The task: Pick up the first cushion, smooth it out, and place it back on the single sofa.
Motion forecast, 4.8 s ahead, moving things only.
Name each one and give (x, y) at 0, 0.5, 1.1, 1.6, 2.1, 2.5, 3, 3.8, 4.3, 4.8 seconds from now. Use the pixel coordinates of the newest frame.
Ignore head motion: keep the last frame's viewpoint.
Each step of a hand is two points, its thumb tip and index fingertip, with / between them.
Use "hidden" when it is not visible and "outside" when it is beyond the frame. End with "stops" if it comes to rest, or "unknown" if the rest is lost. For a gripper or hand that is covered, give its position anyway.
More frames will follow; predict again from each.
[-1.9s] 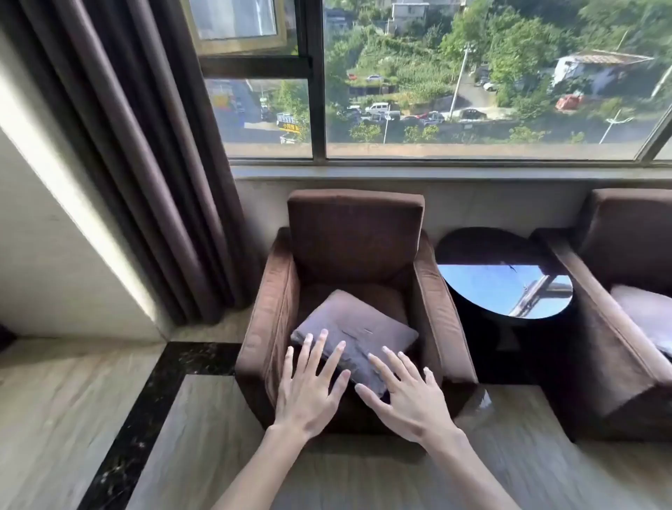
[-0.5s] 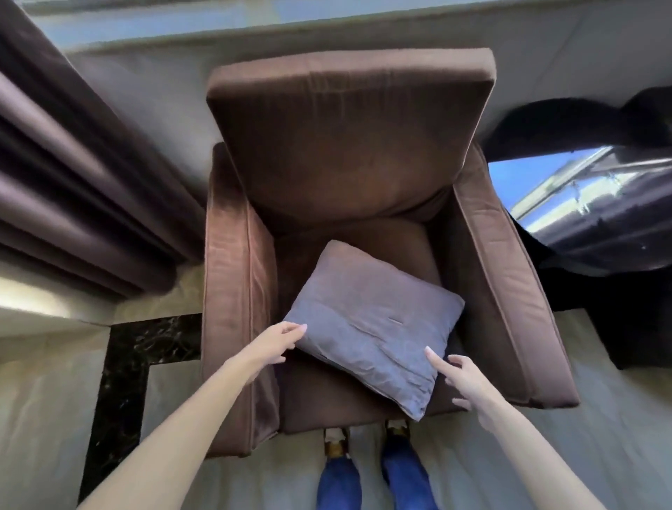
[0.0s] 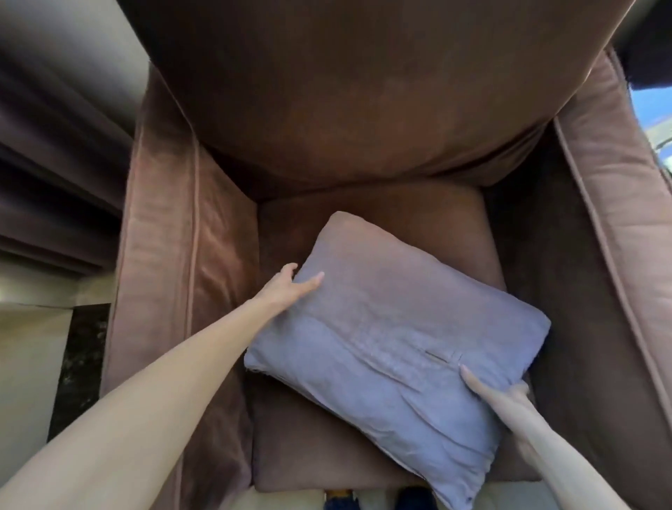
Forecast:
gray cushion with a small tear: (397, 350) (398, 332) (374, 169) (371, 165) (373, 172) (373, 168) (376, 172) (371, 172) (371, 161) (373, 156)
left hand: (325, 275)/(298, 265) (333, 286)/(320, 271) (289, 213)/(248, 188) (270, 188)/(231, 152) (351, 158)/(340, 119) (349, 128)/(338, 107) (323, 135)/(311, 119) (276, 134)/(268, 119) (250, 117)/(247, 113) (356, 169)/(354, 132)
right hand: (459, 370)/(503, 372) (464, 365)/(496, 346) (448, 178)/(487, 149) (465, 166)/(505, 138) (358, 156)/(371, 120) (361, 133)/(374, 106) (399, 131)/(404, 115) (456, 119)/(465, 103) (499, 88)/(499, 95) (373, 158)/(370, 128)

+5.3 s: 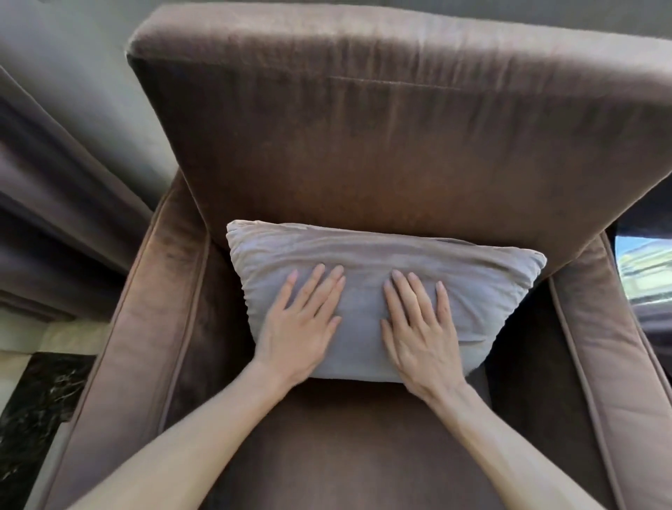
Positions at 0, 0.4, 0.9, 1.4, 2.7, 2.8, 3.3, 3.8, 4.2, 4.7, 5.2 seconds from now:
left hand: (335, 316)/(337, 275) (315, 326)/(324, 290) (339, 345)/(344, 306) (341, 377)/(353, 337) (343, 352)/(340, 337) (314, 353)/(319, 339) (356, 256)/(356, 217) (359, 266)/(339, 252) (323, 250)/(302, 243) (285, 239)/(266, 240) (355, 324)/(357, 284)
right hand: (391, 317)/(396, 280) (408, 331)/(407, 294) (380, 352)/(374, 314) (388, 381)/(381, 344) (393, 314)/(376, 344) (428, 310)/(415, 330) (391, 266)/(397, 233) (369, 259)/(384, 248) (412, 253)/(422, 246) (486, 242)/(494, 251) (380, 309)/(383, 274)

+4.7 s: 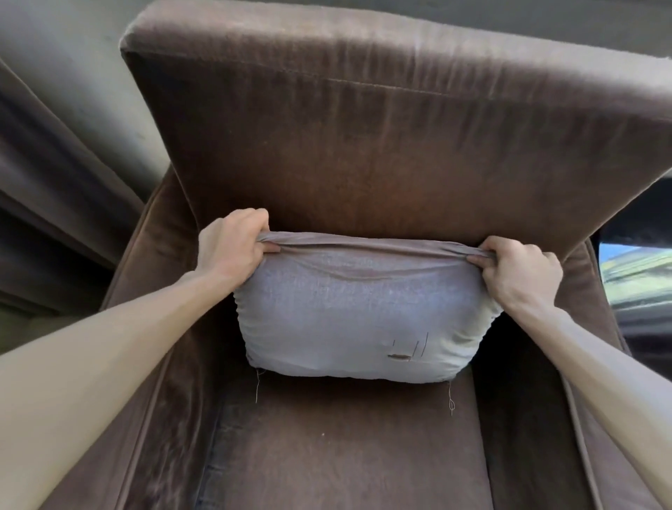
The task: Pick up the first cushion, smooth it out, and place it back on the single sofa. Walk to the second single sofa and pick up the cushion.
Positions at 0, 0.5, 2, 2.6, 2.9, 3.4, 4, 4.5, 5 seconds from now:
gray cushion with a small tear: (365, 305) (367, 304) outside outside outside outside outside hidden hidden
left hand: (277, 238)/(257, 239) (345, 324)/(348, 285) (316, 357)/(335, 328) unknown
right hand: (476, 246)/(482, 255) (370, 310)/(374, 275) (522, 383)/(516, 361) unknown

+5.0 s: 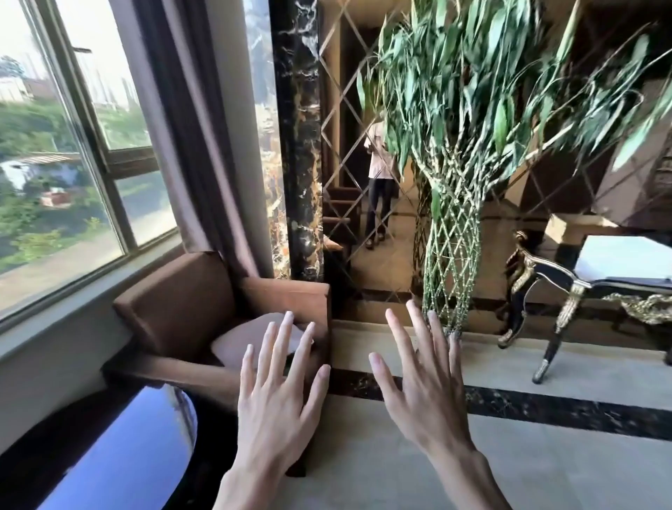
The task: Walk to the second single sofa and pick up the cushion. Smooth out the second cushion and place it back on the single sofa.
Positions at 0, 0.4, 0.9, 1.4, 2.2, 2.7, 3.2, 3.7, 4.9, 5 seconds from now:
plain gray cushion: (255, 340) (255, 340) (255, 340) (255, 340) (255, 340) (255, 340) (262, 337) (258, 324) (221, 305) (221, 308)
left hand: (322, 373)/(309, 327) (319, 293)/(312, 265) (332, 248)/(327, 232) (335, 219)/(329, 207) (272, 238)/(262, 249) (244, 297)/(238, 311) (238, 335)/(226, 350) (237, 331)/(228, 341) (221, 305)/(200, 301) (219, 309)/(200, 307)
right hand: (378, 356)/(391, 312) (349, 274)/(364, 245) (353, 240)/(365, 222) (348, 210)/(354, 197) (287, 227)/(293, 225) (274, 285)/(283, 288) (276, 326)/(288, 332) (266, 311)/(270, 313) (220, 304)/(205, 300) (219, 308)/(208, 304)

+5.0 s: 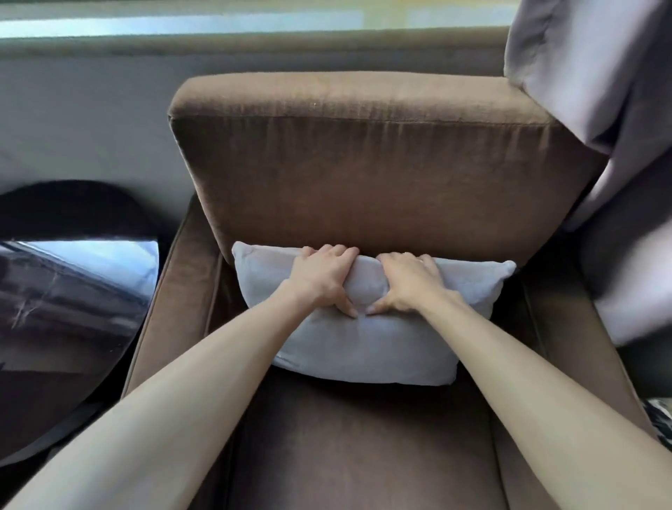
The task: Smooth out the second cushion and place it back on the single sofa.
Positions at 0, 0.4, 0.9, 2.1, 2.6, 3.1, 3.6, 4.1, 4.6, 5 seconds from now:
left hand: (359, 316)/(355, 257) (354, 299)/(340, 270) (337, 293)/(321, 278) (282, 275)/(265, 263) (349, 342)/(356, 305) (330, 325)/(339, 289) (352, 356)/(364, 319) (311, 351)/(330, 321) (344, 353)/(340, 350) (321, 342)/(320, 341)
right hand: (362, 312)/(379, 269) (366, 296)/(379, 275) (391, 297)/(407, 285) (453, 284)/(471, 283) (373, 341)/(368, 303) (425, 329)/(428, 293) (358, 366)/(343, 328) (433, 367)/(432, 331) (334, 339)/(342, 365) (377, 346)/(390, 363)

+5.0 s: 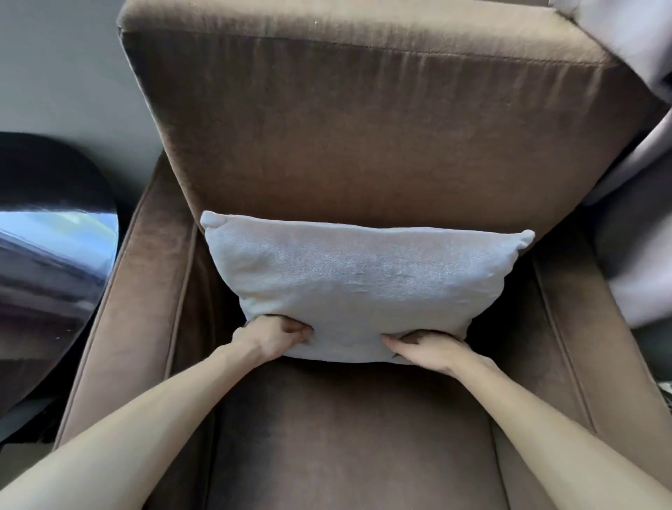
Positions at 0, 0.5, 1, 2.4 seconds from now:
left hand: (314, 326)/(312, 325) (310, 284)/(336, 291) (308, 277)/(293, 288) (308, 244)/(288, 234)
right hand: (378, 330)/(389, 348) (369, 334)/(390, 332) (412, 312)/(427, 323) (418, 250)/(433, 248)

